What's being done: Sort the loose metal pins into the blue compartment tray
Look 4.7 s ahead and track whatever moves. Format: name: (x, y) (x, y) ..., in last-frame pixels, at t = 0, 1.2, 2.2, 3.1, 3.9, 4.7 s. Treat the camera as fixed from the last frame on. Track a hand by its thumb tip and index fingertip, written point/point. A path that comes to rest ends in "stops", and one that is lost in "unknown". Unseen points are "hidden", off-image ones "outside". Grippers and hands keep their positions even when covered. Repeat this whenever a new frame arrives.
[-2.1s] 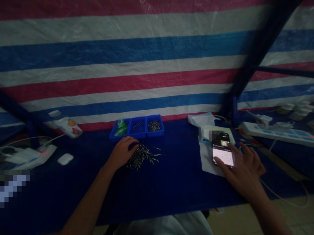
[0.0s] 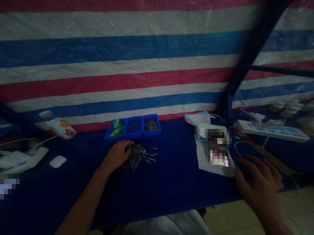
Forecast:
left hand: (131, 146)/(135, 144) (132, 144)/(136, 141) (135, 145)/(137, 143) (137, 145)/(134, 139) (126, 136)/(126, 136) (133, 147)/(135, 146)
right hand: (239, 166)/(238, 159) (227, 165)/(226, 158) (230, 160)/(228, 157) (141, 148)/(134, 146) (139, 127)/(142, 134) (221, 163)/(222, 159)

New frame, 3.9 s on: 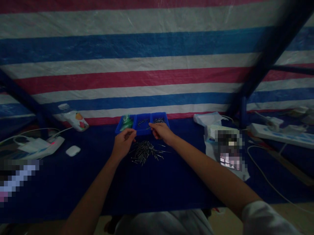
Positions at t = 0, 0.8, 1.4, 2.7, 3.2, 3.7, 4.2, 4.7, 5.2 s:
left hand: (136, 132)/(136, 132) (142, 143)/(144, 142) (142, 142)/(144, 142) (137, 141)/(140, 139) (137, 140)/(140, 138) (137, 139)/(138, 135) stops
right hand: (149, 124)/(152, 131) (233, 165)/(234, 161) (226, 165)/(229, 156) (239, 173)/(234, 166) (240, 174)/(232, 166) (235, 170)/(235, 160) (234, 169)/(233, 161) (236, 168)/(233, 162) (234, 167)/(235, 160)

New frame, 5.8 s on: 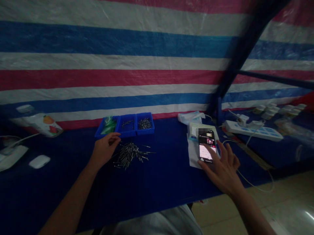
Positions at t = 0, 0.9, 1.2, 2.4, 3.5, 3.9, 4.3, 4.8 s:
right hand: (202, 160)/(205, 146) (206, 163)/(208, 154) (207, 164)/(207, 156) (213, 163)/(210, 159) (201, 159)/(204, 147) (201, 160)/(203, 147) (211, 155)/(216, 148) (210, 155)/(216, 148)

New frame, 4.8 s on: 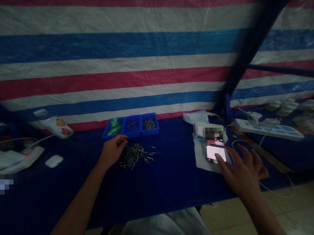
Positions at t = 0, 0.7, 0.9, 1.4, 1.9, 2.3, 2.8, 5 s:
right hand: (218, 156)/(225, 148) (207, 162)/(210, 152) (211, 168)/(212, 158) (212, 169)/(214, 157) (212, 172)/(212, 162) (196, 168)/(196, 160) (212, 175)/(211, 162) (136, 145)/(133, 144)

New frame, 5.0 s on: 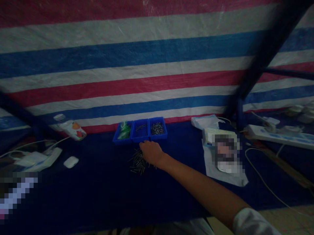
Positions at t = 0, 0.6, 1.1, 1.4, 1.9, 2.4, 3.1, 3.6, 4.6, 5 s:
metal pin: hidden hidden hidden (147, 148) (158, 133) hidden hidden hidden hidden hidden
metal pin: hidden hidden hidden hidden hidden hidden (153, 145) (156, 137) hidden hidden
right hand: (145, 150)/(142, 148) (144, 151)/(142, 147) (148, 148)/(143, 142) (147, 148)/(144, 147) (159, 132)/(160, 138) (161, 150)/(155, 148) (162, 145)/(152, 144) (157, 131)/(160, 139) (157, 147)/(150, 148) (149, 143)/(148, 145)

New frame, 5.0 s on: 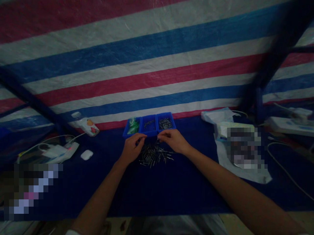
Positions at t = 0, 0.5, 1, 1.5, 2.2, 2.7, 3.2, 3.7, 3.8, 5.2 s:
left hand: (144, 138)/(147, 137) (150, 141)/(150, 145) (151, 140)/(152, 145) (152, 141)/(152, 145) (155, 143)/(152, 144) (151, 139)/(150, 143) (150, 138)/(149, 142) (150, 138)/(149, 141) (151, 138)/(150, 142) (157, 148)/(158, 147)
right hand: (158, 136)/(157, 139) (156, 140)/(153, 142) (151, 143)/(153, 144) (151, 144)/(154, 144) (150, 146)/(155, 148) (151, 143)/(152, 146) (154, 137)/(162, 144) (159, 143)/(164, 143) (157, 142)/(159, 143) (158, 151)/(148, 130)

